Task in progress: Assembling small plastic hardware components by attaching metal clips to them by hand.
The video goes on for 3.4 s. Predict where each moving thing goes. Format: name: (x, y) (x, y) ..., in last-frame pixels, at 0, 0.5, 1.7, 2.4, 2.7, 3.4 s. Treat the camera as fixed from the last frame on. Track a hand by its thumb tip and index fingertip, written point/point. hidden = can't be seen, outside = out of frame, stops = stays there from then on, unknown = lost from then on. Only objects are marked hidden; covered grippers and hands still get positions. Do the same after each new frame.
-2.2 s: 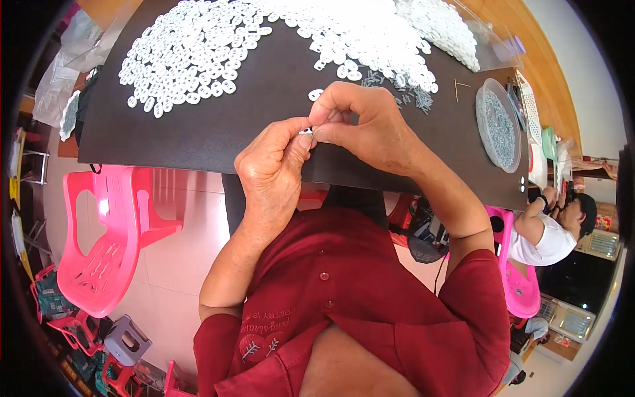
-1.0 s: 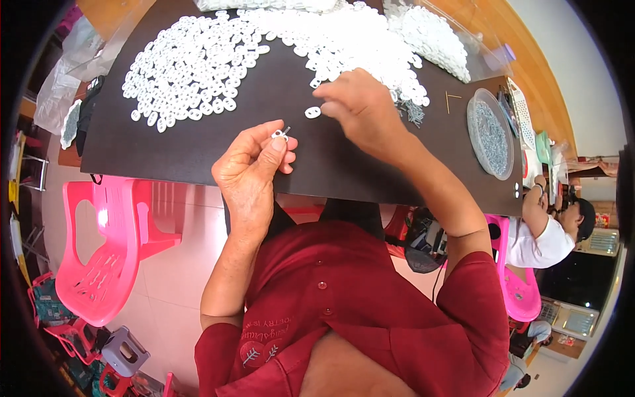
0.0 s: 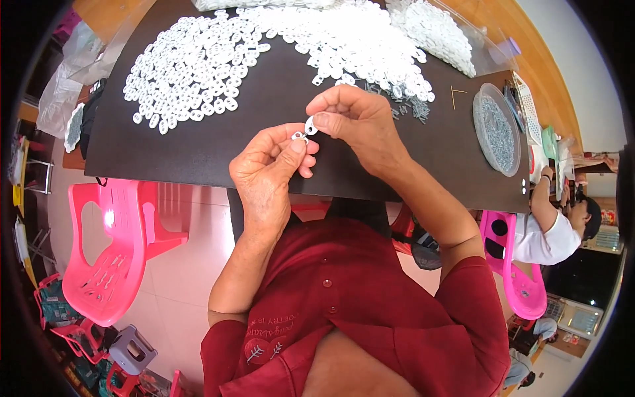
white oval plastic housing half: (299, 137) (303, 139) (300, 140) (301, 140) (303, 139) (316, 142)
white oval plastic cover half: (311, 125) (313, 132) (310, 134) (307, 135) (311, 135) (328, 141)
left hand: (300, 137)/(303, 128) (304, 139)/(305, 129) (304, 142)/(305, 130) (304, 142)/(299, 119) (304, 140)/(302, 120) (318, 142)/(316, 122)
right hand: (317, 118)/(312, 113) (319, 128)/(310, 120) (314, 127)/(312, 122) (314, 128)/(307, 125) (316, 126)/(311, 122) (329, 131)/(326, 127)

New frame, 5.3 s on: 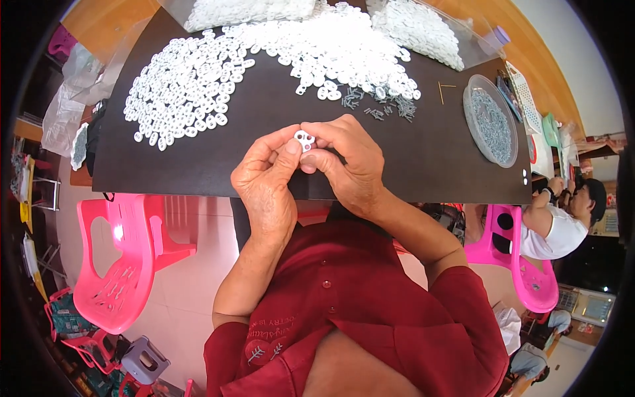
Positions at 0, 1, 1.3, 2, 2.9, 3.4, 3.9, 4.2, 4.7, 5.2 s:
white oval plastic housing half: (305, 143) (304, 142) (303, 139) (300, 149) (299, 154) (297, 145) (298, 148) (351, 118) hidden hidden
white oval plastic cover half: (305, 138) (304, 139) (303, 136) (300, 146) (299, 151) (297, 143) (298, 145) (350, 116) hidden hidden
left hand: (293, 138)/(294, 127) (295, 142)/(294, 133) (294, 137)/(294, 130) (282, 151)/(288, 138) (280, 157)/(284, 143) (286, 147)/(288, 139) (277, 149)/(285, 136) (304, 148)/(296, 123) (297, 128)/(295, 116) (297, 98)/(289, 89)
right hand: (312, 150)/(310, 126) (309, 147)/(310, 128) (309, 146)/(310, 124) (300, 151)/(306, 135) (296, 159)/(303, 138) (301, 143)/(303, 135) (297, 153)/(304, 132) (368, 116)/(370, 108) (452, 15)/(454, 6) (369, 70)/(366, 65)

